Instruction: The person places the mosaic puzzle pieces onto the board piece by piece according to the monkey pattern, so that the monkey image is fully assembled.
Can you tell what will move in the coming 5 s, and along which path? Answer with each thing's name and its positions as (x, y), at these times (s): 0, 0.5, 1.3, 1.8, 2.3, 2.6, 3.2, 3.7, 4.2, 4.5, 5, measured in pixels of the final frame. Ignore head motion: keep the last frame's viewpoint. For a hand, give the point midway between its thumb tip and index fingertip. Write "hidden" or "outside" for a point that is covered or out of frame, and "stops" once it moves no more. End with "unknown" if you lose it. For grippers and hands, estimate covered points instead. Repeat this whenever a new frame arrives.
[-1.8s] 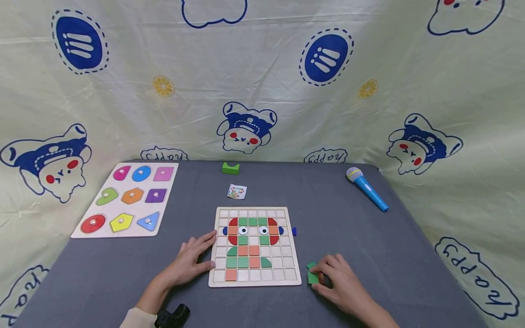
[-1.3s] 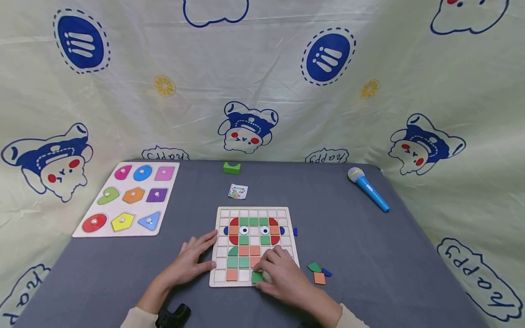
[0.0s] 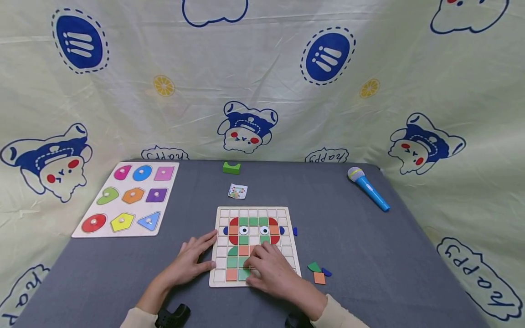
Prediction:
orange square tile: (320, 278) (320, 278) (320, 279) (320, 278) (319, 278) (314, 276) (273, 274) (258, 273) stops
right hand: (255, 271) (289, 271) (326, 279) (329, 278) (329, 279) (324, 279) (284, 274) (270, 271) (267, 272) (267, 272) (283, 268)

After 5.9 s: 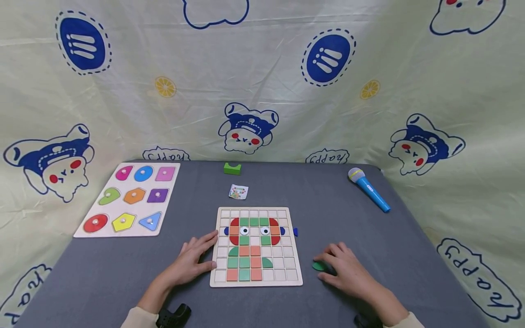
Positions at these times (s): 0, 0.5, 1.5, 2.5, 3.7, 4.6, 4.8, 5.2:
green quarter-circle tile: (318, 266) (320, 267) (284, 263) (221, 275) stops
right hand: (324, 266) (329, 267) (295, 264) (233, 273) (253, 265) (330, 284) (337, 285) (339, 276)

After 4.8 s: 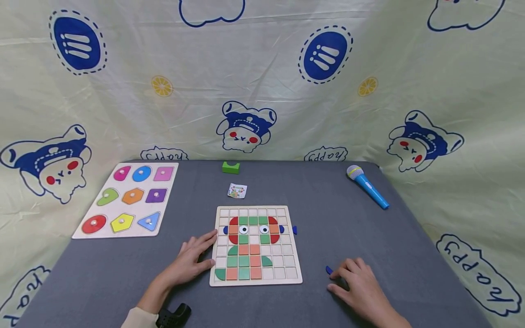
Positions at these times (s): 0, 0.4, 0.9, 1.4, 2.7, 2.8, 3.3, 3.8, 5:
blue semicircle tile: (329, 270) (327, 265) (326, 263) (324, 262) (224, 259) (223, 259) (221, 261) stops
right hand: (337, 283) (339, 273) (332, 264) (330, 262) (232, 259) (231, 259) (230, 259) (231, 265) (298, 231)

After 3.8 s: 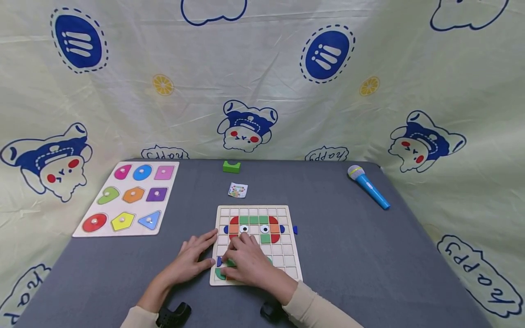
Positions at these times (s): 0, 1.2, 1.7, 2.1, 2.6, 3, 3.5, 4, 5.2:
blue semicircle tile: (296, 230) (296, 229) (296, 229) (296, 230) (310, 237) (310, 242) (306, 243) (306, 242) (241, 250)
right hand: (232, 264) (298, 231) (303, 228) (304, 229) (317, 236) (322, 246) (315, 242) (313, 241) (249, 250)

